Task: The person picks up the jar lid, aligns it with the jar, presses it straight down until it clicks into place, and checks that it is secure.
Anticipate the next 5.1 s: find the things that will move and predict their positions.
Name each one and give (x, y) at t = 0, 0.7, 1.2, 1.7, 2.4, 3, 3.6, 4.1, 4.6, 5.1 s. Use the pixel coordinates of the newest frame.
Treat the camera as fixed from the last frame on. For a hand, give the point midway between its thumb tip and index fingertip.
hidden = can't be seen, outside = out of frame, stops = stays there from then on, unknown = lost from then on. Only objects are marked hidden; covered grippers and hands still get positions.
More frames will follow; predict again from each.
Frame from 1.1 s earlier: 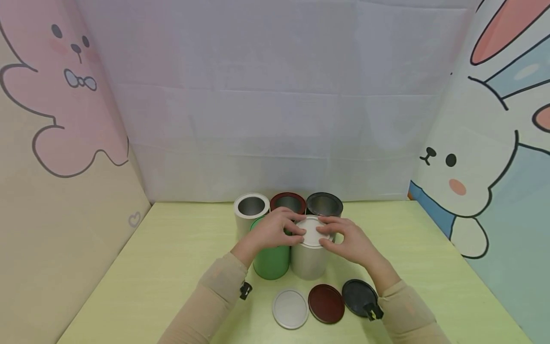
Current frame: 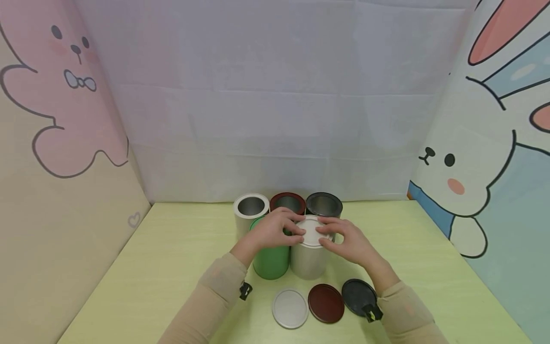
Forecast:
left hand: (302, 236) (303, 232) (305, 235) (297, 243) (280, 259) (277, 280) (280, 299) (279, 303) (280, 308) (281, 309)
right hand: (317, 236) (319, 235) (323, 237) (321, 247) (319, 260) (310, 280) (305, 297) (300, 303) (298, 309) (296, 309)

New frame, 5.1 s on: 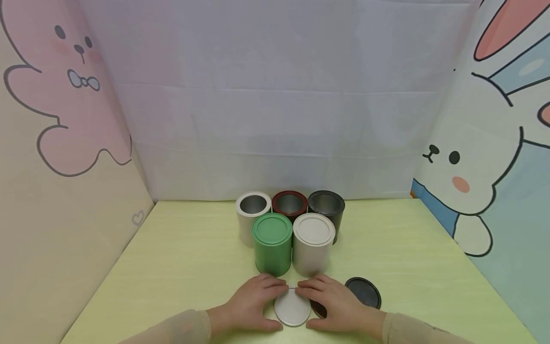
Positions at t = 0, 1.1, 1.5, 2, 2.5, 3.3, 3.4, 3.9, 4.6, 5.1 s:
white round jar lid: (292, 307) (292, 307) (293, 304) (294, 297) (295, 288) (290, 266) (288, 261) (279, 240) (266, 219) (257, 206)
left hand: (283, 307) (285, 307) (285, 303) (284, 298) (286, 288) (280, 267) (279, 263) (270, 243) (256, 222) (248, 208)
right hand: (298, 307) (298, 307) (299, 303) (301, 298) (302, 288) (299, 265) (298, 260) (289, 240) (275, 220) (267, 208)

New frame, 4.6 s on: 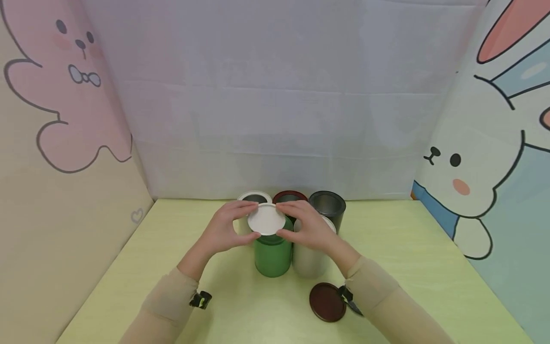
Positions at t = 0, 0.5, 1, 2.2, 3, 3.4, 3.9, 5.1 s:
white round jar lid: (266, 219) (258, 206) (255, 200) stops
left hand: (257, 221) (249, 208) (246, 201) stops
right hand: (276, 220) (267, 207) (262, 201) (258, 201) (259, 205) (258, 203) (260, 209) (258, 205)

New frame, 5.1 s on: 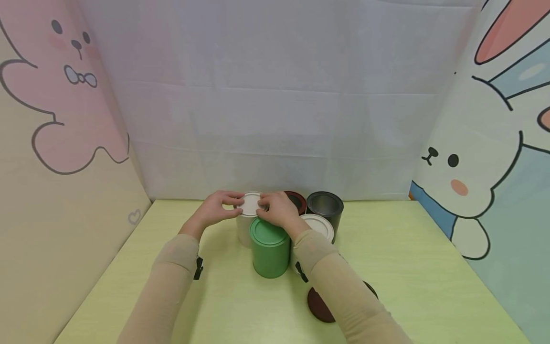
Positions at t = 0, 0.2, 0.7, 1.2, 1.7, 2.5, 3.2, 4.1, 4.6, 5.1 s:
left hand: (242, 206) (242, 206) (242, 206) (242, 206) (242, 206) (242, 208) (241, 209) (239, 226) (241, 236) (244, 252)
right hand: (256, 206) (256, 206) (256, 206) (256, 206) (256, 206) (255, 209) (258, 211) (286, 227) (307, 236) (325, 244)

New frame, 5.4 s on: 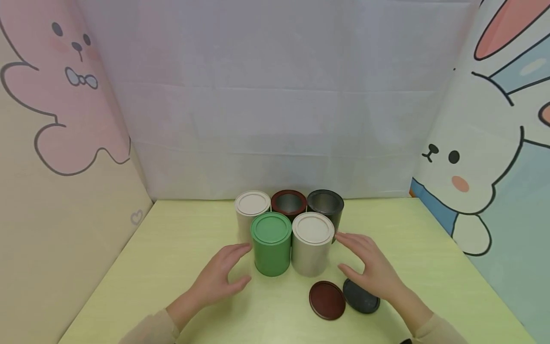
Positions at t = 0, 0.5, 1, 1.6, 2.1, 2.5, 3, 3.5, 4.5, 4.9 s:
left hand: (249, 262) (259, 278) (281, 293) (306, 297) (316, 302) (318, 302) (318, 301) (318, 302) (317, 299) (317, 295)
right hand: (335, 250) (341, 274) (341, 287) (338, 293) (335, 297) (334, 298) (333, 300) (333, 302) (335, 300) (336, 298)

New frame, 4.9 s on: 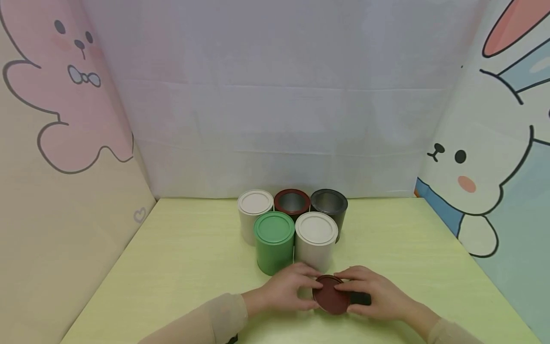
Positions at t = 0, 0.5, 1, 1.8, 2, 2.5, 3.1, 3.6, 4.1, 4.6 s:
dark red round jar lid: (332, 294) (332, 287) (331, 276) (323, 257) (318, 249) (307, 232) (297, 214) (294, 200) (293, 195) (292, 196)
left hand: (320, 296) (320, 289) (318, 278) (309, 260) (304, 254) (293, 237) (284, 217) (283, 203) (282, 196) (282, 197)
right hand: (339, 299) (341, 292) (342, 280) (335, 259) (331, 251) (318, 233) (307, 213) (306, 202) (304, 196) (302, 195)

